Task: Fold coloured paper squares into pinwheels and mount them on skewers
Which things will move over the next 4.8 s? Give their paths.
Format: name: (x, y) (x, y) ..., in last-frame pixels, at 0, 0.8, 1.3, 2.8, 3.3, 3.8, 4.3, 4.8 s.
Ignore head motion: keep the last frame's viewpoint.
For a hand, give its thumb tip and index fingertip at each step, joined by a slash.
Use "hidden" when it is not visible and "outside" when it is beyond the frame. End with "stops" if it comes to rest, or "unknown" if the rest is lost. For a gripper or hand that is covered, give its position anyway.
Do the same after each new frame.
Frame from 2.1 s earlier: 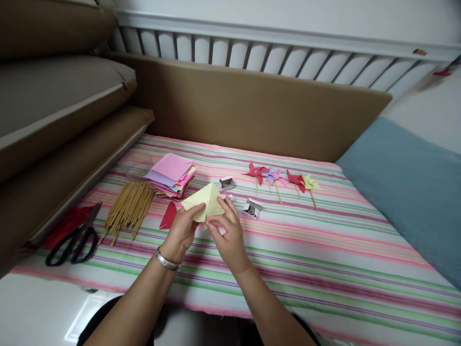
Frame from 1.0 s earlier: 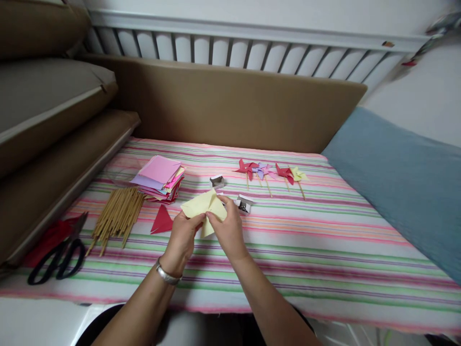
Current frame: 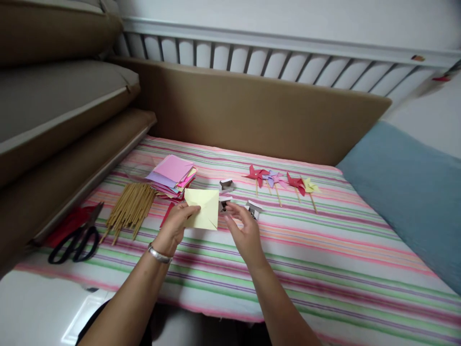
yellow paper pinwheel: (202, 209) (208, 212) (211, 213) (221, 216) (199, 208) (203, 211) (210, 215) (211, 216)
left hand: (203, 207)/(202, 206) (211, 214)/(210, 211) (216, 219)/(215, 217) (222, 218)/(222, 214) (198, 206)/(197, 208) (204, 211)/(204, 207) (215, 216)/(214, 213) (218, 219)/(217, 216)
right hand: (226, 217)/(226, 203) (216, 221)/(213, 222) (217, 221)/(216, 223) (220, 214)/(230, 198) (215, 230)/(207, 218) (216, 225)/(207, 224) (216, 220)/(215, 223) (218, 220)/(217, 223)

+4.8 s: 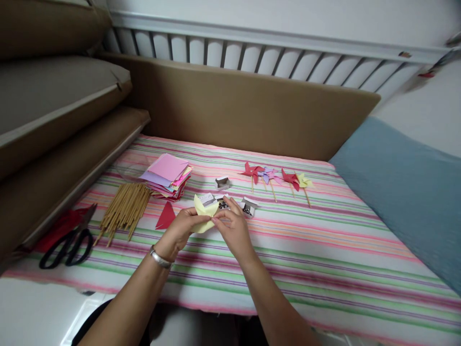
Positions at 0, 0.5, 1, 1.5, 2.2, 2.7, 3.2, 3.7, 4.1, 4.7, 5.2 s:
yellow paper pinwheel: (207, 214) (210, 220) (216, 233) (221, 214) (197, 206) (196, 209) (205, 211) (207, 214) stops
left hand: (214, 216)/(213, 214) (211, 222)/(212, 219) (216, 235)/(213, 237) (220, 216)/(217, 212) (200, 205)/(198, 203) (198, 207)/(198, 205) (208, 213)/(207, 210) (213, 216)/(211, 212) (215, 217)/(213, 213) (216, 220)/(214, 217) (212, 216)/(212, 212)
right hand: (214, 218)/(213, 220) (217, 218)/(221, 199) (218, 233)/(212, 203) (224, 212)/(231, 195) (217, 220)/(215, 205) (211, 225)/(202, 218) (213, 220)/(210, 220) (213, 218)/(211, 221) (214, 219)/(212, 221) (215, 218)/(213, 220) (217, 214)/(215, 213)

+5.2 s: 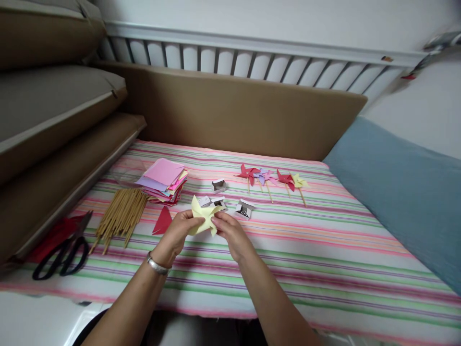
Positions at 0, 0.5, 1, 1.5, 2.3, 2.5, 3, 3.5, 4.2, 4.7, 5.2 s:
yellow paper pinwheel: (205, 217) (204, 219) (149, 191) (147, 195) (153, 199) (156, 198) (166, 203) (173, 207) (211, 213) (213, 216) (211, 217)
left hand: (208, 219)/(209, 216) (204, 221)/(204, 216) (151, 193)/(151, 188) (150, 201)/(147, 198) (156, 203)/(153, 200) (158, 202)/(159, 198) (168, 206)/(168, 203) (175, 210)/(177, 205) (217, 216)/(215, 210) (218, 220)/(217, 213) (217, 220)/(217, 214)
right hand: (213, 217)/(211, 216) (213, 222)/(211, 219) (218, 207)/(219, 209) unknown

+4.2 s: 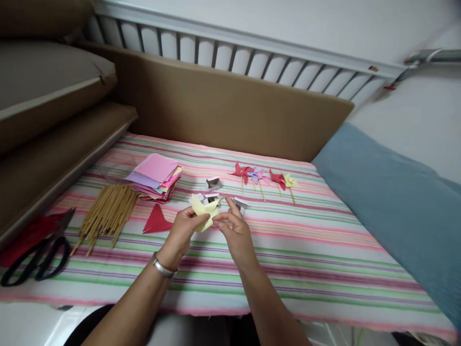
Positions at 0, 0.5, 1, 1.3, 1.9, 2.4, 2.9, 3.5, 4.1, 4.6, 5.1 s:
yellow paper pinwheel: (206, 211) (208, 215) (206, 216) (208, 217) (207, 217) (209, 218) (209, 218) (212, 220) (212, 221) (206, 219) (205, 225)
left hand: (212, 215)/(210, 209) (214, 219)/(212, 212) (212, 219)/(212, 213) (213, 220)/(212, 214) (213, 220)/(212, 215) (215, 219)/(215, 215) (215, 222)/(214, 214) (217, 223)/(215, 215) (216, 223)/(213, 221) (211, 221)/(211, 214) (210, 227)/(209, 221)
right hand: (216, 221)/(213, 221) (213, 222)/(211, 221) (213, 222)/(211, 223) (213, 222)/(212, 221) (212, 222)/(211, 222) (214, 220)/(214, 220) (213, 220)/(215, 221) (214, 222)/(217, 222) (214, 221)/(217, 222) (212, 221)/(225, 199) (209, 224)/(224, 201)

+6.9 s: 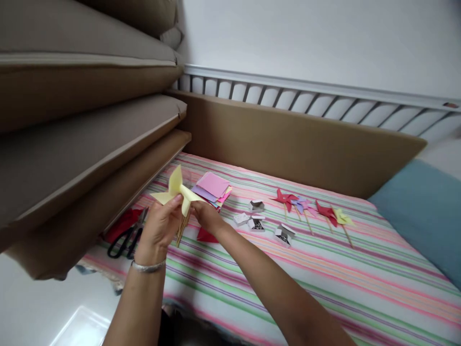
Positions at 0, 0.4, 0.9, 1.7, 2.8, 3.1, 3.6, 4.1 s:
yellow paper pinwheel: (179, 193) (207, 203) (259, 241) (269, 249) stops
wooden skewer: hidden (262, 229) (278, 227) (265, 235) (262, 236) (264, 236) (260, 235) hidden
left hand: (183, 194)/(182, 189) (212, 205)/(210, 197) (260, 243)/(256, 243) (266, 244)/(265, 244) (263, 240)/(268, 239) stops
right hand: (188, 208)/(186, 204) (262, 229)/(258, 224) (279, 235)/(271, 226) (268, 237)/(258, 231) (266, 242)/(259, 237) (268, 242)/(265, 238) stops

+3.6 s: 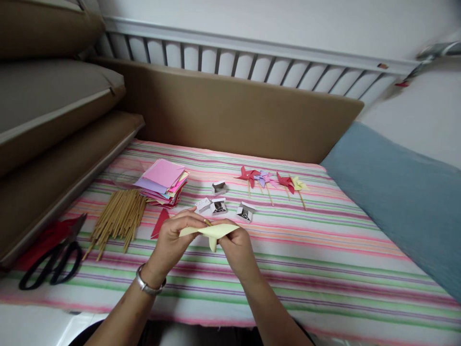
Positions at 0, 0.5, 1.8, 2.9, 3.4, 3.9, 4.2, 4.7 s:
left hand: (206, 229)/(208, 229) (205, 231)/(208, 230) (203, 227)/(200, 219) (206, 227)/(203, 228) stops

